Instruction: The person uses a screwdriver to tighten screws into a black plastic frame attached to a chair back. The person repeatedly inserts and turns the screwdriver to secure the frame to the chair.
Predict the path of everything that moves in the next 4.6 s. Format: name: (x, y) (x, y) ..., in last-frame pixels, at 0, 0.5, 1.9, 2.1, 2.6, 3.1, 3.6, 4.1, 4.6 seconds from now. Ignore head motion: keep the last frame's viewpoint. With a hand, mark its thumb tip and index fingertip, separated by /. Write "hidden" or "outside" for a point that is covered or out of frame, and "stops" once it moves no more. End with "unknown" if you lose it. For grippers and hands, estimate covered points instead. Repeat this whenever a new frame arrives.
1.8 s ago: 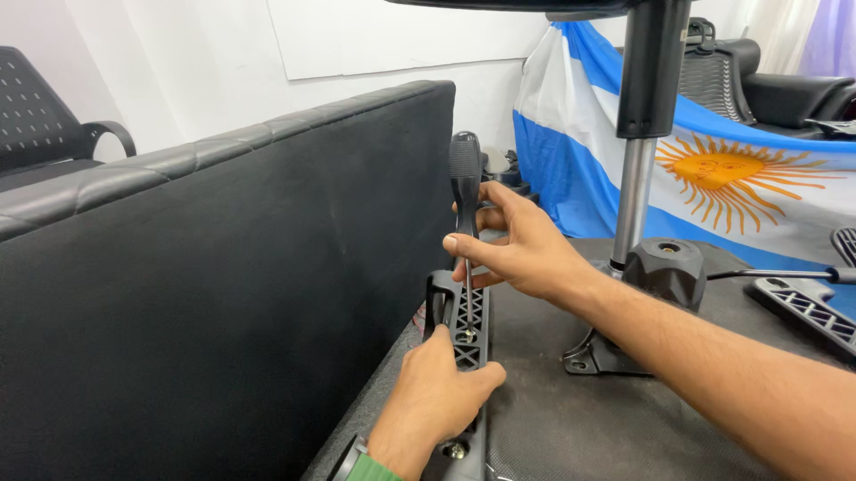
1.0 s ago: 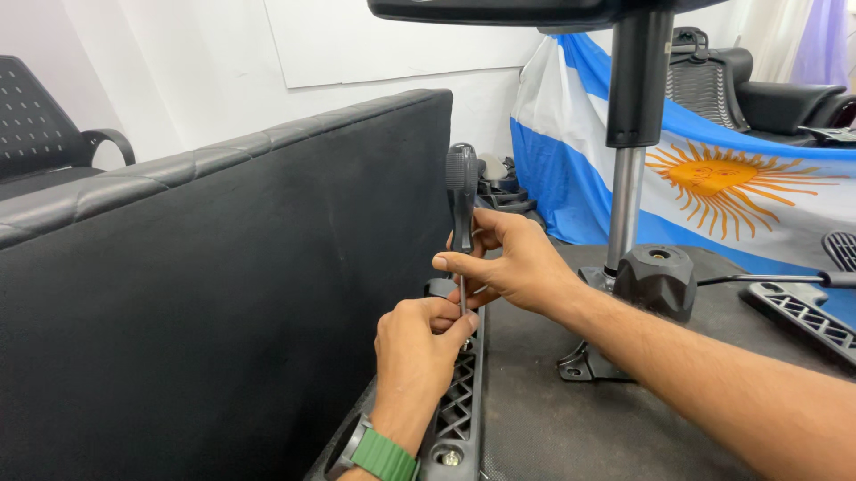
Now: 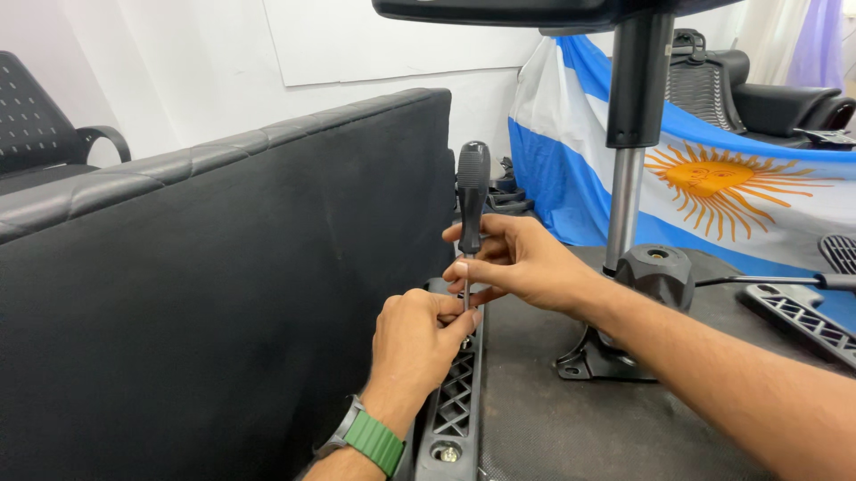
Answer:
left hand: (475, 316)/(462, 336) (484, 305)/(469, 312) (475, 320)/(469, 322) (476, 310)/(464, 311) (476, 308)/(473, 320) (469, 314)/(474, 331) (474, 311)/(467, 318) (476, 303)/(465, 305) (471, 311)/(473, 323)
right hand: (455, 263)/(448, 240) (451, 272)/(463, 234) (455, 273)/(483, 266) (449, 271)/(474, 264) (465, 274)/(451, 246) (464, 278)/(460, 282) (470, 278)/(458, 276) (465, 281)/(471, 290) (457, 285)/(474, 300)

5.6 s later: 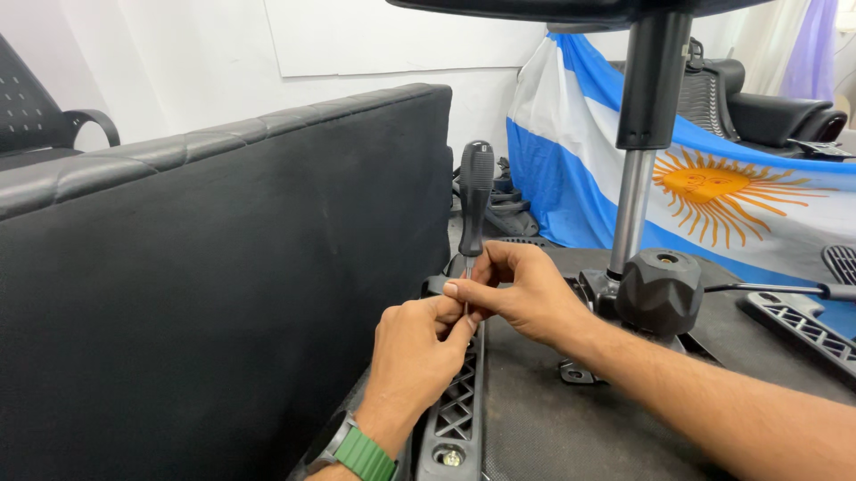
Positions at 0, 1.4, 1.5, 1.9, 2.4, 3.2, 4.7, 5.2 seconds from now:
left hand: (475, 312)/(461, 335) (477, 330)/(467, 335) (484, 321)/(466, 325) (470, 328)/(457, 344) (472, 320)/(465, 320) (475, 320)/(473, 325) (479, 289)/(476, 306) (472, 297)/(478, 307)
right hand: (451, 287)/(477, 290) (454, 286)/(478, 296) (450, 287)/(477, 295) (451, 288)/(473, 303) (462, 280)/(457, 284) (464, 254)/(463, 271) (473, 238)/(452, 229) (456, 248)/(477, 247)

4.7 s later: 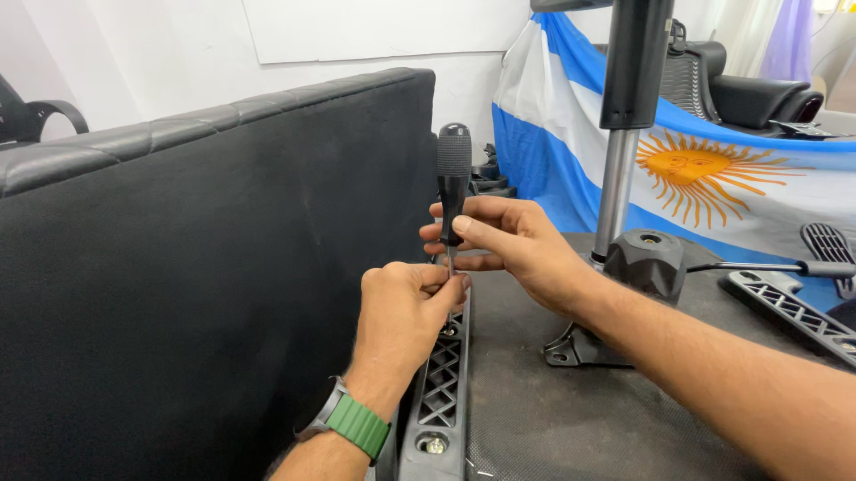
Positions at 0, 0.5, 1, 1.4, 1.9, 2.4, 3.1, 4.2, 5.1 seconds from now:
left hand: (465, 274)/(462, 290) (458, 282)/(465, 291) (461, 278)/(459, 283) (453, 272)/(457, 277) (447, 286)/(453, 283) (445, 303)/(451, 302) (451, 294)/(447, 297) (454, 291)/(455, 296) (463, 296)/(460, 302)
right hand: (457, 221)/(436, 213) (440, 232)/(462, 231) (442, 229)/(429, 230) (445, 222)/(429, 220) (444, 233)/(429, 229) (455, 222)/(424, 216) (452, 217)/(424, 223) (460, 222)/(428, 224) (459, 224)/(436, 209)

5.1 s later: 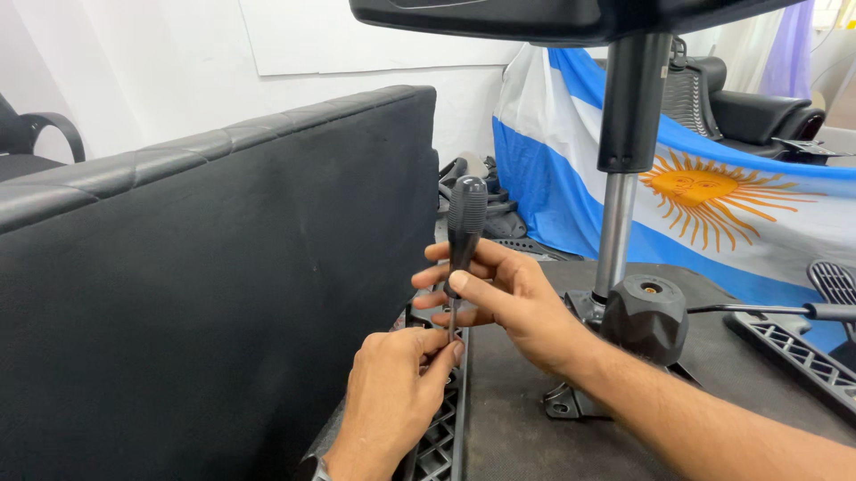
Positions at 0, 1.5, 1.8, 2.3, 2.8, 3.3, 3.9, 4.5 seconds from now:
black-handled screwdriver: (460, 259) (442, 257) (450, 256) (457, 251) (458, 253) (461, 254) (449, 252) (466, 254)
left hand: (458, 344)/(455, 347) (456, 342)/(440, 341) (456, 335)/(444, 339) (451, 335)/(444, 334) (469, 300)/(451, 308) (454, 312)/(448, 307) (445, 316)/(457, 312) (459, 318)/(460, 311)
right hand: (455, 275)/(432, 254) (447, 278)/(430, 269) (447, 280)/(447, 275) (458, 266)/(435, 249) (447, 274)/(447, 268) (468, 271)/(437, 266) (458, 277)/(438, 274) (465, 288)/(440, 261)

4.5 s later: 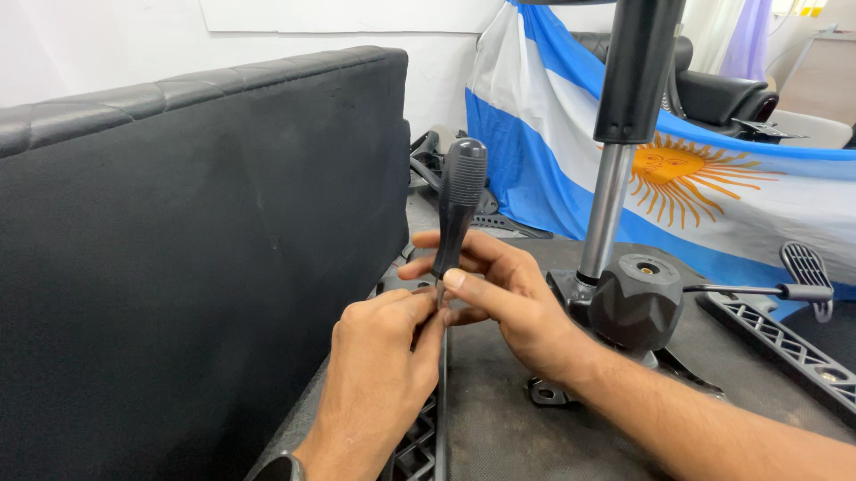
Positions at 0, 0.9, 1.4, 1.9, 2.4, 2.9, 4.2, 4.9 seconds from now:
black-handled screwdriver: (451, 238) (451, 243) (444, 233) (436, 238) (436, 238) (431, 240) (430, 241) (444, 247)
left hand: (443, 308)/(443, 300) (446, 329)/(444, 327) (441, 325)/(441, 317) (439, 333)/(433, 325) (442, 326)/(440, 319) (440, 327)/(437, 323) (443, 331)/(439, 342) (452, 338)/(436, 356)
right hand: (451, 276)/(422, 246) (433, 271)/(430, 271) (445, 269)/(435, 270) (452, 268)/(418, 259) (435, 270)/(424, 264) (431, 271)/(435, 265) (419, 274)/(425, 262) (424, 275)/(413, 265)

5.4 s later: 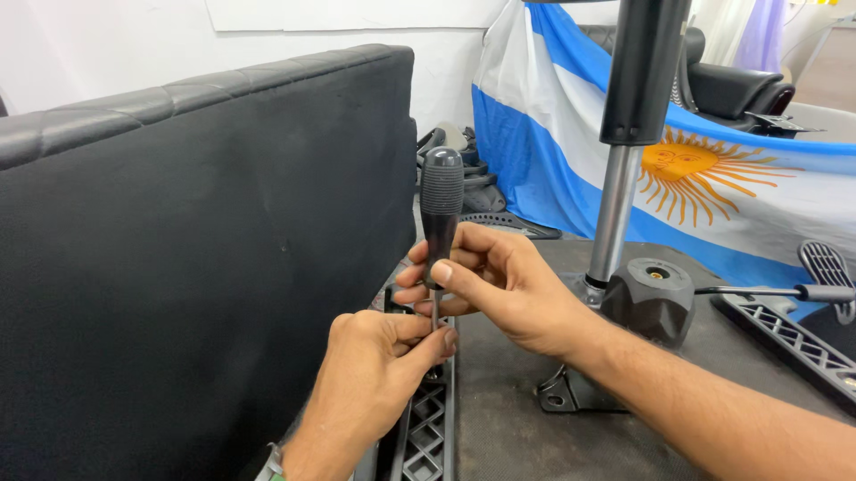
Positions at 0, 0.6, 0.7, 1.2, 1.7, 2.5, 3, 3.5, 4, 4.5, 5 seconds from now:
black-handled screwdriver: (439, 242) (441, 244) (435, 243) (438, 248) (421, 241) (431, 244) (433, 239) (435, 241) (435, 239) (421, 244) (433, 246)
left hand: (451, 335)/(448, 343) (450, 338)/(454, 348) (451, 335)/(450, 345) (444, 340)/(442, 352) (438, 328)/(445, 331) (437, 336)/(444, 339) (439, 336)/(448, 332) (443, 320)/(444, 332) (445, 318)/(454, 318) (441, 320)/(439, 318) (435, 334)/(449, 328)
right hand: (439, 266)/(415, 256) (450, 264)/(419, 234) (442, 265)/(412, 248) (434, 274)/(443, 268) (434, 268)/(414, 232) (416, 286)/(446, 270) (440, 243)/(408, 217) (433, 256)/(443, 249) (427, 259)/(423, 226) (423, 270)/(398, 232) (419, 276)/(447, 260)

